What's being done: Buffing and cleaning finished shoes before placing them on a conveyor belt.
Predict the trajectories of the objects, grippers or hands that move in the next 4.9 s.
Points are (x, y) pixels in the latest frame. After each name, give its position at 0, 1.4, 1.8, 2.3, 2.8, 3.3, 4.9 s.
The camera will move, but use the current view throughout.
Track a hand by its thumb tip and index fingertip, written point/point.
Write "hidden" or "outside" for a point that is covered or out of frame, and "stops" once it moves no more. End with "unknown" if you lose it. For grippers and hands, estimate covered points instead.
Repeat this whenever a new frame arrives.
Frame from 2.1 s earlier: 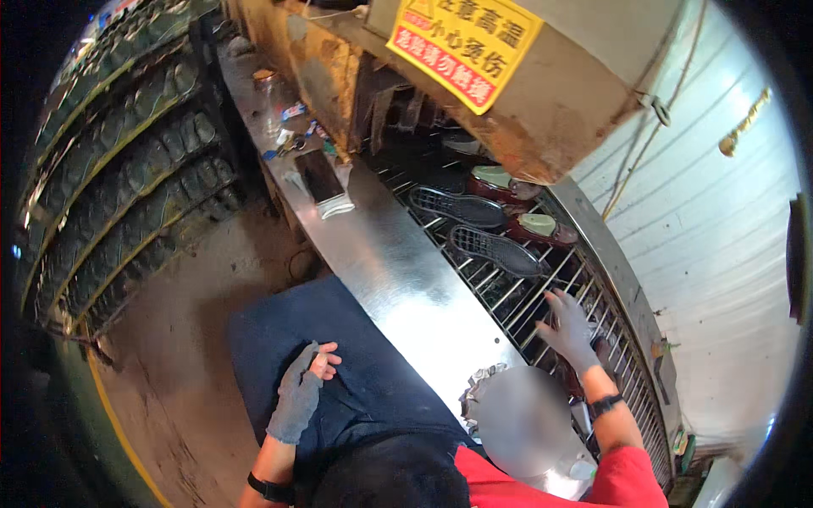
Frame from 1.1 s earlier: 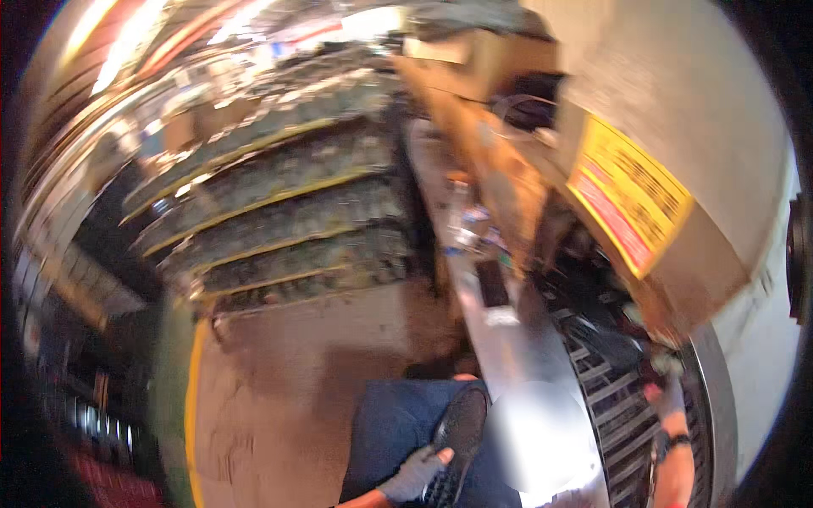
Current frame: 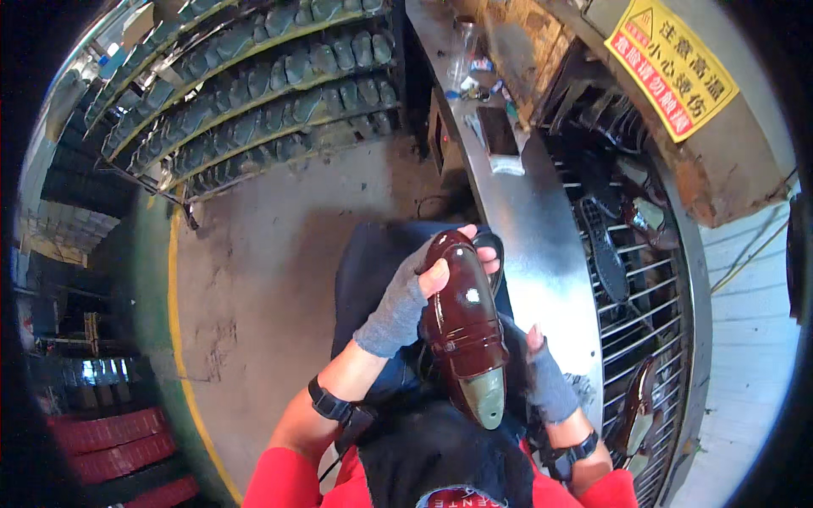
glossy burgundy loafer on a green last: (464, 324) (453, 332) (442, 344) (415, 344) (496, 334) (489, 325) (447, 391)
black rubber sole: (490, 260) (447, 250) (423, 278) (399, 288) (463, 315) (461, 314) (401, 299)
left hand: (447, 261)/(474, 231) (435, 281)/(464, 229) (449, 344)/(452, 262) (378, 380)/(354, 255) (467, 287)/(479, 259) (464, 324)/(465, 286) (426, 292)/(421, 271)
right hand: (513, 336)/(483, 312) (493, 316)/(449, 324) (481, 336)/(435, 353) (512, 354)/(461, 365) (498, 357)/(499, 286) (468, 359)/(484, 298) (464, 401)/(440, 359)

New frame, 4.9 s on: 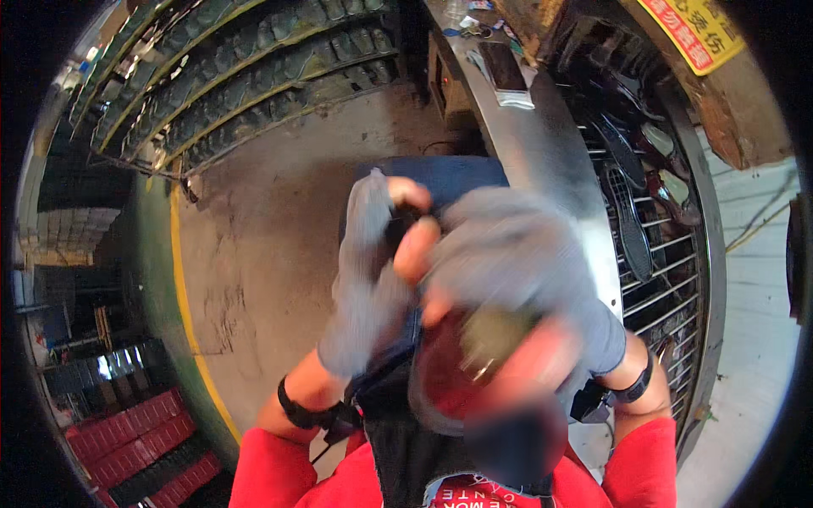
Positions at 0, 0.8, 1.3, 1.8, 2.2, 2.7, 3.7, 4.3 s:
glossy burgundy loafer on a green last: (464, 349) (456, 267) (550, 251) (466, 275) (435, 259) (480, 235) (482, 212) (453, 213)
black rubber sole: (406, 235) (479, 256) (467, 198) (438, 290) (437, 282) (450, 266) (445, 267) (443, 283)
left hand: (437, 228)/(430, 204) (358, 223)/(446, 223) (430, 279)/(415, 227) (470, 111)/(509, 153) (444, 137)/(468, 147) (458, 225)/(459, 240) (473, 152)/(487, 168) (453, 194)/(444, 156)
right hand: (486, 365)/(455, 309) (469, 308)/(478, 255) (463, 297)/(480, 168) (528, 241)/(463, 235) (521, 315)/(485, 277) (507, 296)/(483, 282) (500, 297)/(478, 281) (509, 258)/(483, 249)

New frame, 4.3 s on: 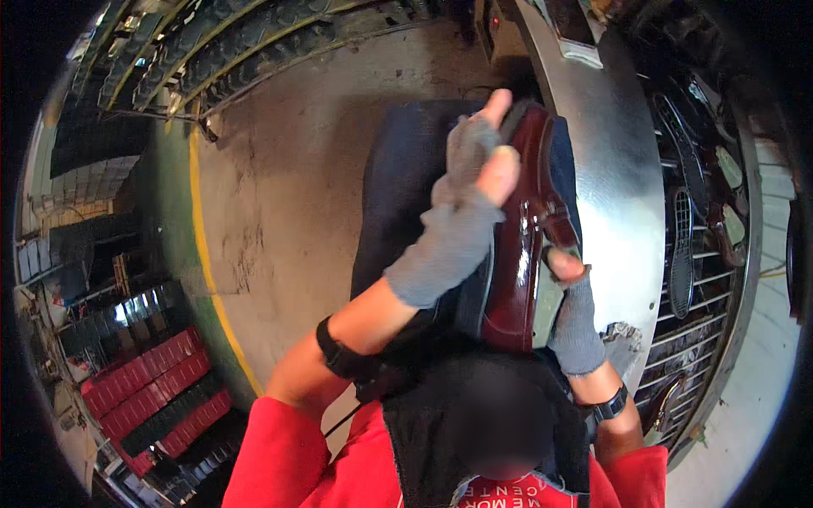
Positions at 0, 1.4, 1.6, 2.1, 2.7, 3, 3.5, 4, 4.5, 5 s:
glossy burgundy loafer on a green last: (526, 235) (677, 413) stops
glossy burgundy loafer on a green last: (728, 232) (728, 232) (728, 232) (724, 264) (665, 298) (552, 307) (652, 337) (559, 263) (523, 277) (524, 298)
black rubber sole: (681, 251) (692, 251) (593, 248) (509, 213) (544, 238) (489, 306) (514, 222) (504, 211) (473, 217) (528, 155)
left hand: (512, 172)/(499, 116) (499, 196)/(513, 203) (549, 213)/(557, 227) (493, 233)/(493, 223) (578, 200)/(575, 155) (513, 161)/(565, 141) (531, 170)/(519, 126) (498, 114)/(547, 100) (474, 115)/(547, 115) (514, 162)/(554, 145)
right hand: (561, 251)/(531, 230) (667, 264)/(700, 232) (645, 284)/(681, 215) (718, 216)/(710, 216) (669, 337)/(640, 293) (604, 311)/(559, 249) (663, 307)/(598, 336) (615, 253)/(532, 243) (578, 247)/(514, 234) (573, 260)/(514, 239)

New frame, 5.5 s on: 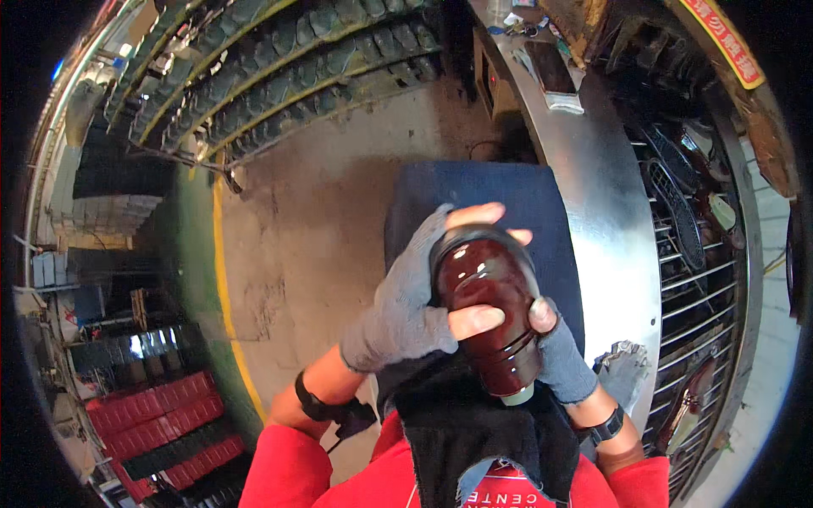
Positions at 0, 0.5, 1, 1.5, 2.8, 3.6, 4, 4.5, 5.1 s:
glossy burgundy loafer on a green last: (489, 311) (515, 323) (556, 306) (565, 301) (517, 385) (512, 263) (473, 303) (471, 307) (515, 326)
black rubber sole: (476, 234) (490, 243) (525, 276) (511, 277) (498, 389) (555, 258) (529, 274) (518, 278) (501, 219)
left hand: (492, 328)/(490, 209) (397, 378)/(445, 239) (528, 252)/(539, 228) (529, 292)/(522, 251) (513, 287)/(529, 314) (456, 189)/(503, 201) (413, 228)/(484, 235) (399, 238)/(475, 245) (440, 294)/(470, 252)
right hand: (538, 296)/(488, 298) (612, 303)/(571, 293) (550, 330)/(558, 249) (527, 340)/(550, 261) (532, 450)/(533, 353) (419, 435)/(451, 372) (562, 302)/(553, 308) (516, 331)/(510, 314) (499, 319)/(527, 226)

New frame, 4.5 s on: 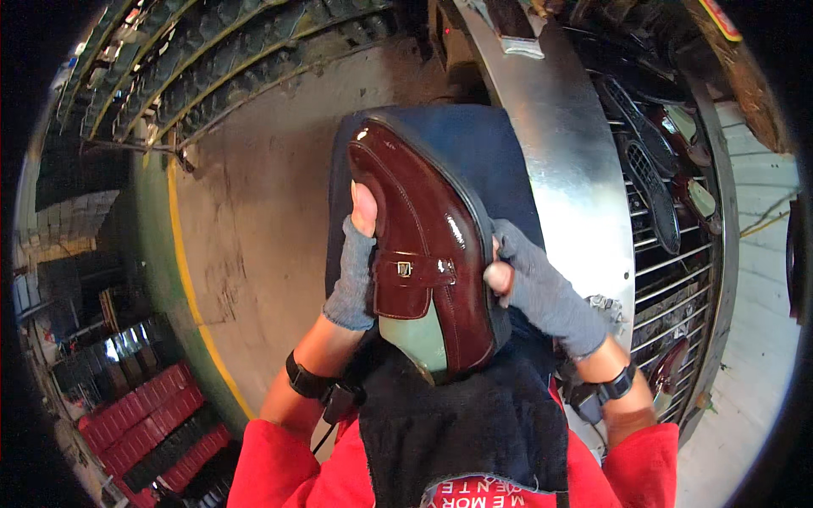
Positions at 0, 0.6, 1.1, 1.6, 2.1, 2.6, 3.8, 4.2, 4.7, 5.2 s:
glossy burgundy loafer on a green last: (419, 254) (449, 264) (478, 231) (471, 244) (451, 162) (519, 166) (671, 357) stops
glossy burgundy loafer on a green last: (696, 201) (696, 201) (696, 201) (696, 201) (696, 201) (696, 201) (696, 201) (697, 224) (665, 255) (471, 243)
black rubber sole: (480, 229) (464, 158) (438, 184) (449, 269) (422, 176) (479, 166) hidden hidden hidden hidden
black rubber sole: (652, 194) (652, 194) (652, 194) (652, 194) (652, 194) (652, 194) (566, 212) (461, 206) stops
left hand: (340, 186)/(429, 191) (385, 243)/(422, 197) (400, 191)/(442, 95) (456, 103)/(478, 119) (404, 153)/(410, 125) (449, 190)/(460, 168) (511, 185)/(521, 203) (446, 216)/(448, 216) (425, 171)/(428, 149) (446, 140)/(480, 103)
right hand: (480, 285)/(473, 266) (459, 269)/(487, 158) (529, 215)/(468, 199) (514, 304)/(473, 255) (476, 192)/(453, 176) (537, 180)/(493, 169) (590, 248)/(606, 179) (710, 211)/(696, 214) (677, 269)/(653, 249) (594, 254)/(508, 232)

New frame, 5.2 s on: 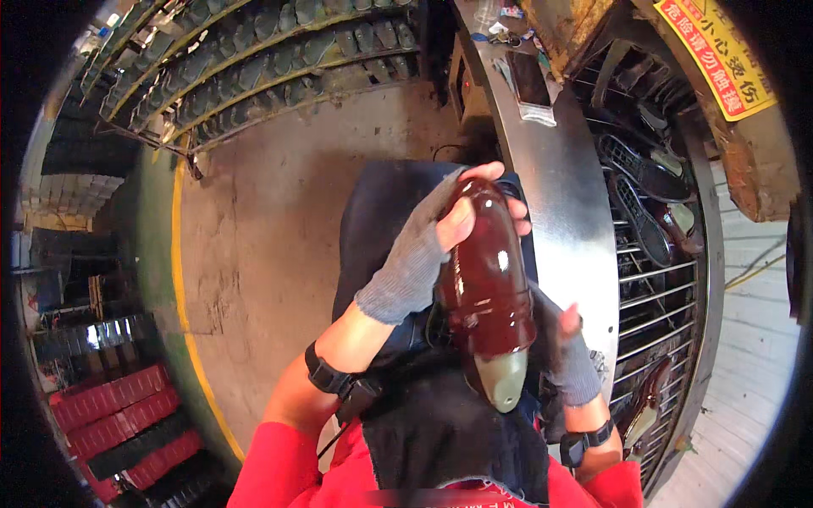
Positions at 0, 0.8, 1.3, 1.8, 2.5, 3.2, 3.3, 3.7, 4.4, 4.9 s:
glossy burgundy loafer on a green last: (489, 292) (496, 280) (476, 286) (471, 307) (543, 319) (528, 287) (524, 292) (524, 358) (497, 302) (456, 264)
black rubber sole: (438, 324) (449, 209) (436, 226) (453, 223) (524, 265) (483, 266) (479, 270) (464, 353) (463, 291) (497, 258)
left hand: (468, 204)/(495, 169) (436, 144)/(482, 131) (437, 156)/(503, 164) (478, 320)/(494, 211) (475, 344)/(504, 235) (488, 258)/(493, 238) (491, 281)/(488, 237) (484, 343)/(492, 314) (432, 210)/(466, 249) (416, 194)/(469, 212)
right hand: (580, 303)/(505, 281) (545, 266)/(478, 267) (524, 270)/(477, 261) (517, 298)/(453, 300) (588, 294)/(578, 244) (497, 325)/(518, 255) (492, 329)/(515, 255) (483, 415)/(521, 308) (572, 264)/(509, 262) (395, 418)/(406, 378)

